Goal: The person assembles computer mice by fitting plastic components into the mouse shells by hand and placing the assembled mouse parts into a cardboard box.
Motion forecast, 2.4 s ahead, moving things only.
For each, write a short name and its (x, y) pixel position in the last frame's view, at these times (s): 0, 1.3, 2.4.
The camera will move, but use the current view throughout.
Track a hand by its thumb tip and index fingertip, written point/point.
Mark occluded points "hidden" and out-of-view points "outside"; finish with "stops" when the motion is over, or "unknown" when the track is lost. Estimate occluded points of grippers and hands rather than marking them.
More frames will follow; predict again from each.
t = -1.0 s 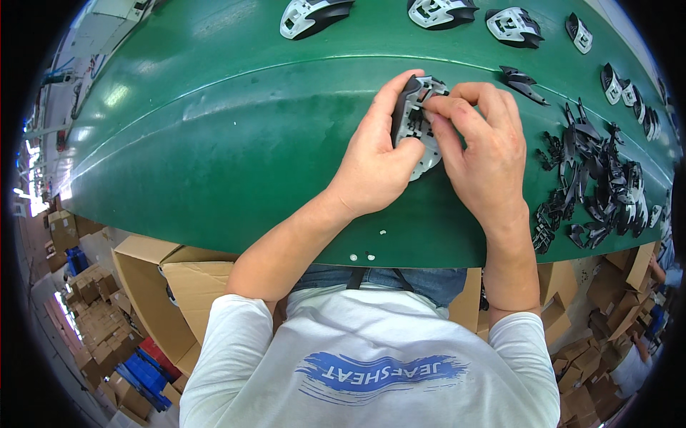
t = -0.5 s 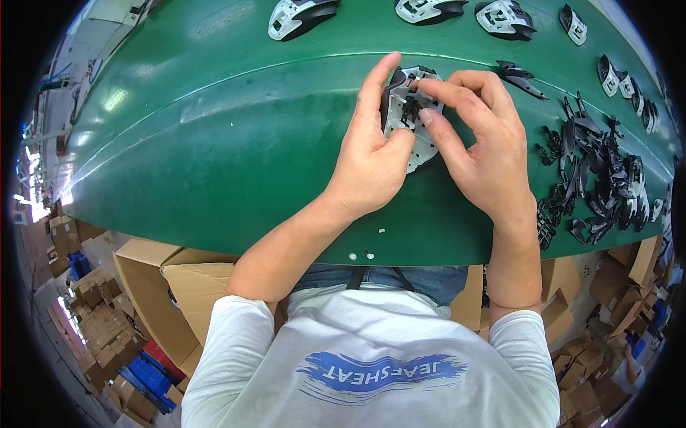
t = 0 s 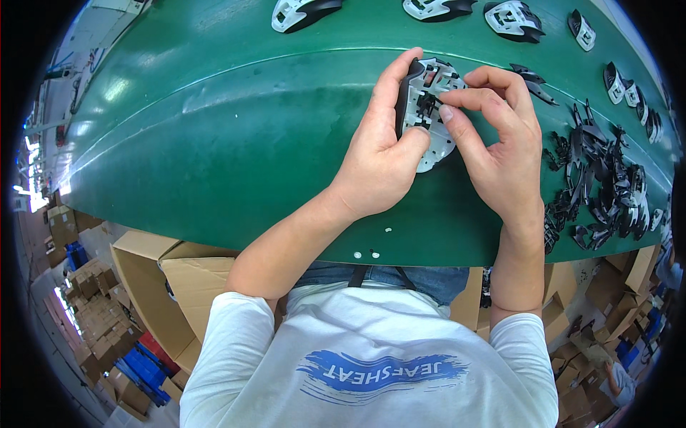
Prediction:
left hand: (422, 135)/(419, 52) (426, 139)/(424, 56) (423, 121)/(420, 78)
right hand: (447, 115)/(449, 98) (436, 112)/(446, 74) (451, 103)/(460, 53)

